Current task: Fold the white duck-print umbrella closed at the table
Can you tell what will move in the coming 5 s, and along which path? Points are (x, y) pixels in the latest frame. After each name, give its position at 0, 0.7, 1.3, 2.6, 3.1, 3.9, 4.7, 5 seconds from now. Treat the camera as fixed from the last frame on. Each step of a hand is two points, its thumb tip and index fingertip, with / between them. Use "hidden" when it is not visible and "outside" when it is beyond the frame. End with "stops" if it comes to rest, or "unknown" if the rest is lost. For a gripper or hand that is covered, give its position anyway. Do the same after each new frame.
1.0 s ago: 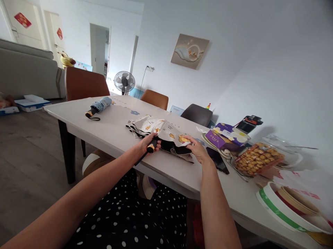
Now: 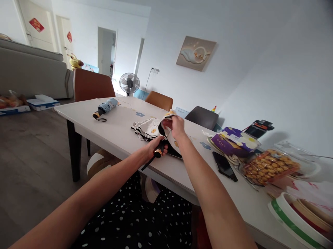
white duck-print umbrella: (163, 133) (162, 134) (161, 134) (163, 136) (163, 138) (166, 136) (166, 139) (168, 138)
left hand: (165, 138)/(167, 142) (165, 135)/(167, 141) (164, 137)/(166, 142) (170, 143)/(170, 146) (170, 143)/(170, 147) (167, 139)/(169, 144) unknown
right hand: (172, 115)/(170, 114) (163, 119)/(162, 121) (160, 110)/(163, 102) (166, 125)/(167, 124) (158, 130)/(157, 126) (171, 141)/(166, 135) (167, 141)/(165, 138) (167, 141)/(165, 139)

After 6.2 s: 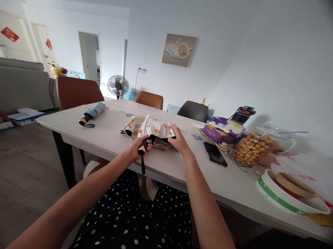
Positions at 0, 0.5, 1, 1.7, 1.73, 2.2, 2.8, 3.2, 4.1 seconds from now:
white duck-print umbrella: (151, 131) (152, 133) (156, 133) (158, 136) (158, 136) (157, 135) stops
left hand: (149, 136)/(148, 138) (151, 136)/(151, 140) (155, 140)/(155, 144) (157, 137)/(155, 145) (157, 137)/(155, 145) (154, 137)/(154, 142) (151, 135)/(151, 140) (151, 136)/(151, 140) (153, 136)/(154, 143)
right hand: (170, 139)/(168, 127) (176, 128)/(172, 129) (148, 108)/(148, 110) (155, 110)/(154, 107) (156, 111)/(155, 109) (168, 121)/(166, 121) (180, 136)/(180, 139) (179, 131)/(179, 130) (171, 110)/(170, 111)

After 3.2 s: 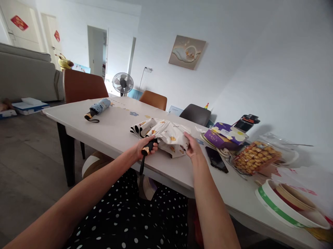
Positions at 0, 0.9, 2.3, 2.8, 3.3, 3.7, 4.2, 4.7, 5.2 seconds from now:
white duck-print umbrella: (160, 136) (159, 135) (156, 132) (156, 132) (156, 132) (154, 132) (156, 132) (156, 131) (156, 135)
right hand: (183, 134)/(183, 133) (177, 112)/(177, 113) (181, 133)/(181, 134) (173, 135)/(174, 136) (178, 133)/(179, 135) (161, 146)/(166, 135) (187, 139)/(184, 134) (177, 112)/(177, 108) (163, 111)/(161, 107)

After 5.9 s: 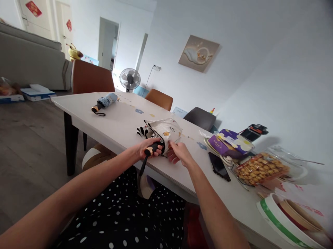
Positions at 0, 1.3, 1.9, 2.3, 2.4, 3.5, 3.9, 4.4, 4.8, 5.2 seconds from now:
white duck-print umbrella: (163, 134) (160, 132) (167, 136) (168, 136) (168, 136) (177, 138) (174, 138) stops
left hand: (161, 139)/(161, 143) (165, 140)/(161, 142) (166, 141)/(165, 146) (167, 142)/(166, 148) (168, 143)/(167, 149) (174, 144)/(173, 150) stops
right hand: (168, 142)/(169, 148) (168, 135)/(170, 139) (187, 136)/(187, 138) (186, 135)/(185, 138) (186, 135)/(185, 138) (214, 133)/(197, 129) (197, 131)/(186, 129) (178, 134)/(178, 126) (171, 132)/(170, 128) (174, 121)/(176, 121)

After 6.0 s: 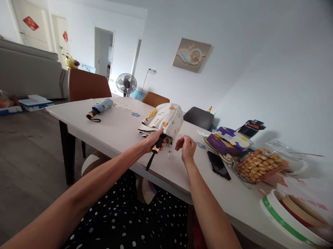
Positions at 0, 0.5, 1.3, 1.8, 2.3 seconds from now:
white duck-print umbrella: (165, 124) (173, 120) (172, 126) (173, 128) (183, 129)
left hand: (164, 128)/(165, 138) (165, 120)/(168, 132) (169, 132)/(171, 143) (171, 140)/(172, 148) (168, 137)/(168, 147)
right hand: (183, 137)/(178, 142) (161, 139)/(161, 133) (174, 132)/(168, 142) (170, 136)/(168, 136) (181, 135)/(179, 136)

